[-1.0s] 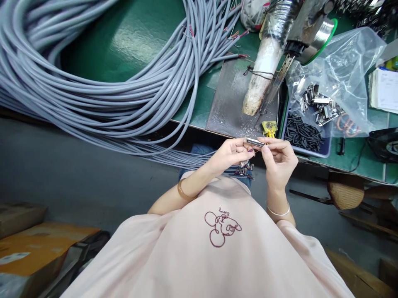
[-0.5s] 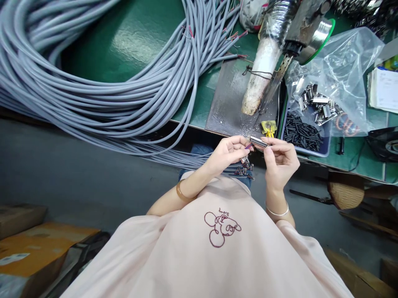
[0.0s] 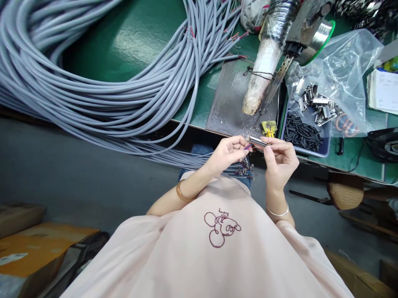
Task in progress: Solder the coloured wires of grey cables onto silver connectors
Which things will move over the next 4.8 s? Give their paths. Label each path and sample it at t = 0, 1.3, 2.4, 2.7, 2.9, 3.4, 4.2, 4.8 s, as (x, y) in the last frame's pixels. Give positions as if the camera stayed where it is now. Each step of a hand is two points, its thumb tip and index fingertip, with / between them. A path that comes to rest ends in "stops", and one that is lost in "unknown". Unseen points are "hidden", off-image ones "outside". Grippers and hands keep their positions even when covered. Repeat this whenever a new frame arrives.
silver D-sub connector: (259, 142) (262, 138) (254, 132) (255, 131) (256, 130) (258, 130) (255, 136) (254, 139)
grey cable with coloured wires: (246, 147) (245, 149) (242, 133) (243, 131) (244, 130) (246, 130) (248, 142) (248, 146)
left hand: (251, 153)/(248, 151) (251, 155)/(248, 153) (251, 134)/(244, 137) (252, 131)/(244, 135) (251, 130)/(244, 134) (251, 131)/(246, 134) (256, 144)/(249, 146) (256, 150)/(248, 150)
right hand: (264, 147)/(268, 149) (267, 146)/(268, 147) (257, 144)/(260, 147) (258, 143)/(259, 144) (258, 142)/(258, 143) (260, 140)/(261, 141) (258, 146)/(256, 145) (257, 149)/(256, 147)

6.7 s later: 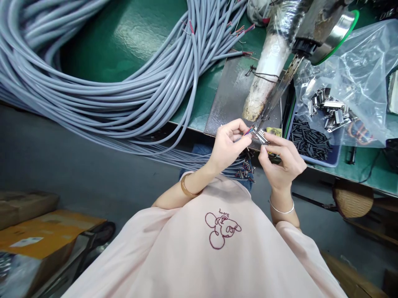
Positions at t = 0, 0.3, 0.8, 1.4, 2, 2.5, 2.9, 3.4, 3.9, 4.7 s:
silver D-sub connector: (259, 136) (259, 137) (259, 138) (258, 134) (260, 133) (257, 144) (243, 156) (256, 160) (258, 159) (250, 157)
grey cable with coloured wires: (246, 133) (246, 136) (246, 136) (246, 134) (248, 131) (245, 141) (239, 149) (250, 155) (253, 154) (245, 148)
left hand: (254, 136)/(246, 139) (255, 139)/(246, 141) (253, 137)/(245, 140) (251, 137)/(245, 139) (253, 137)/(246, 137) (252, 145)/(247, 140) (243, 154)/(244, 148) (257, 162)/(253, 154) (262, 163)/(254, 154) (253, 153)/(246, 152)
right hand: (261, 148)/(261, 149) (263, 148)/(263, 150) (262, 147)/(261, 150) (262, 145)/(261, 147) (262, 145)/(262, 147) (262, 152)/(261, 153) (269, 155)/(270, 153) (266, 159)/(265, 147) (264, 156)/(265, 151) (275, 159)/(279, 158)

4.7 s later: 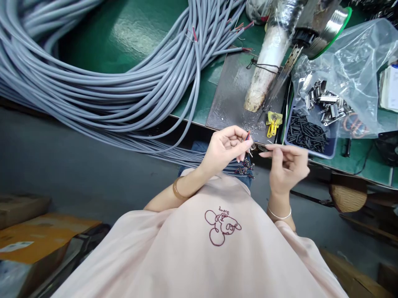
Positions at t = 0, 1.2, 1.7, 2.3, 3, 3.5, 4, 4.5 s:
silver D-sub connector: (252, 147) (259, 125) (258, 129) (256, 144) (254, 146) (255, 142) (252, 135) (255, 132)
grey cable with coloured wires: (248, 138) (247, 127) (247, 130) (250, 138) (249, 136) (249, 139) (245, 135) (246, 134)
left hand: (255, 142)/(248, 142) (255, 127)/(249, 131) (255, 130)/(248, 134) (251, 144)/(253, 141) (254, 140)/(252, 143) (254, 142)/(256, 140) (255, 139)/(248, 139) (255, 136)/(246, 139)
right hand: (276, 150)/(280, 149) (260, 136)/(262, 137) (258, 140)/(259, 142) (272, 143)/(272, 133) (260, 147)/(256, 135) (258, 146)/(256, 139) (291, 144)/(295, 143) (260, 141)/(261, 141)

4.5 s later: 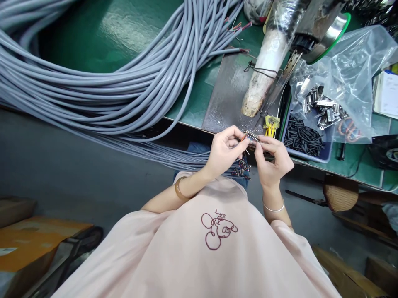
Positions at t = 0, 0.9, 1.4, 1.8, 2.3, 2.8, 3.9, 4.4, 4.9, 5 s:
silver D-sub connector: (252, 137) (256, 127) (254, 131) (257, 143) (254, 147) (251, 148) (250, 133) stops
grey cable with coloured wires: (243, 138) (244, 132) (244, 134) (248, 141) (246, 145) (245, 143) (244, 137) (247, 139) (244, 136) (244, 135)
left hand: (252, 141)/(242, 143) (251, 131)/(246, 135) (250, 135)/(244, 139) (249, 144)/(247, 142) (250, 148)/(248, 147) (250, 148)/(252, 145) (250, 139)/(243, 140) (257, 143)/(246, 144) (251, 139)/(243, 140) (250, 138)/(242, 139)
right hand: (257, 145)/(258, 146) (258, 140)/(259, 140) (256, 145)/(257, 146) (267, 144)/(268, 146) (259, 150)/(257, 138) (252, 153)/(250, 140) (256, 145)/(256, 145) stops

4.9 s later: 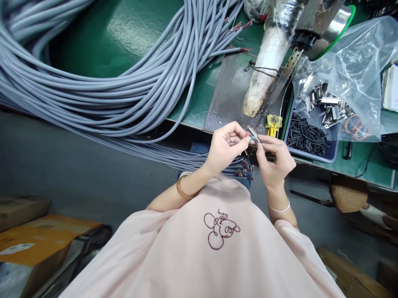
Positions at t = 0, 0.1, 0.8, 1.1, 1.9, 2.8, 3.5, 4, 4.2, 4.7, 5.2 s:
silver D-sub connector: (253, 134) (254, 133) (256, 126) (257, 126) (256, 126) (254, 130) (257, 126) (258, 136) (261, 145) (251, 154) (252, 144)
grey cable with coloured wires: (246, 137) (245, 135) (245, 130) (246, 130) (246, 130) (242, 136) (243, 132) (245, 142) (248, 147) (241, 164) (245, 152)
left hand: (252, 139)/(245, 140) (252, 138)/(244, 139) (251, 132)/(245, 133) (253, 131)/(247, 132) (253, 131)/(245, 133) (250, 135)/(246, 138) (252, 132)/(247, 134) (252, 145)/(252, 140) (253, 148)/(255, 146) (241, 167)/(237, 166) (249, 152)/(244, 150)
right hand: (259, 146)/(260, 148) (258, 145)/(259, 146) (259, 138)/(261, 141) (260, 138)/(261, 141) (259, 138)/(259, 140) (258, 140)/(260, 144) (258, 137)/(261, 142) (260, 143)/(261, 148) (276, 143)/(277, 144) (285, 157)/(294, 154) (259, 152)/(260, 152)

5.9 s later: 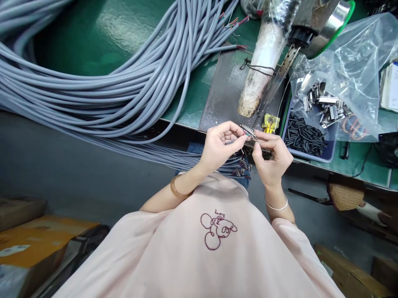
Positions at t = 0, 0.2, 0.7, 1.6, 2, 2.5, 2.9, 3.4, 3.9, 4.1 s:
silver D-sub connector: (248, 132) (249, 131) (252, 127) (249, 128) (249, 127) (249, 128) (253, 140) (260, 157) (258, 156) (258, 154)
grey cable with coloured wires: (241, 138) (240, 138) (237, 135) (237, 137) (237, 135) (237, 135) (244, 141) (248, 160) (245, 157) (246, 157)
left hand: (249, 137)/(242, 138) (249, 136)/(243, 136) (247, 132)/(244, 134) (247, 134)/(244, 136) (246, 132)/(244, 136) (246, 133)/(243, 136) (252, 139)/(244, 141) (251, 167)/(253, 170) (250, 158)/(247, 156) (250, 159)/(248, 155)

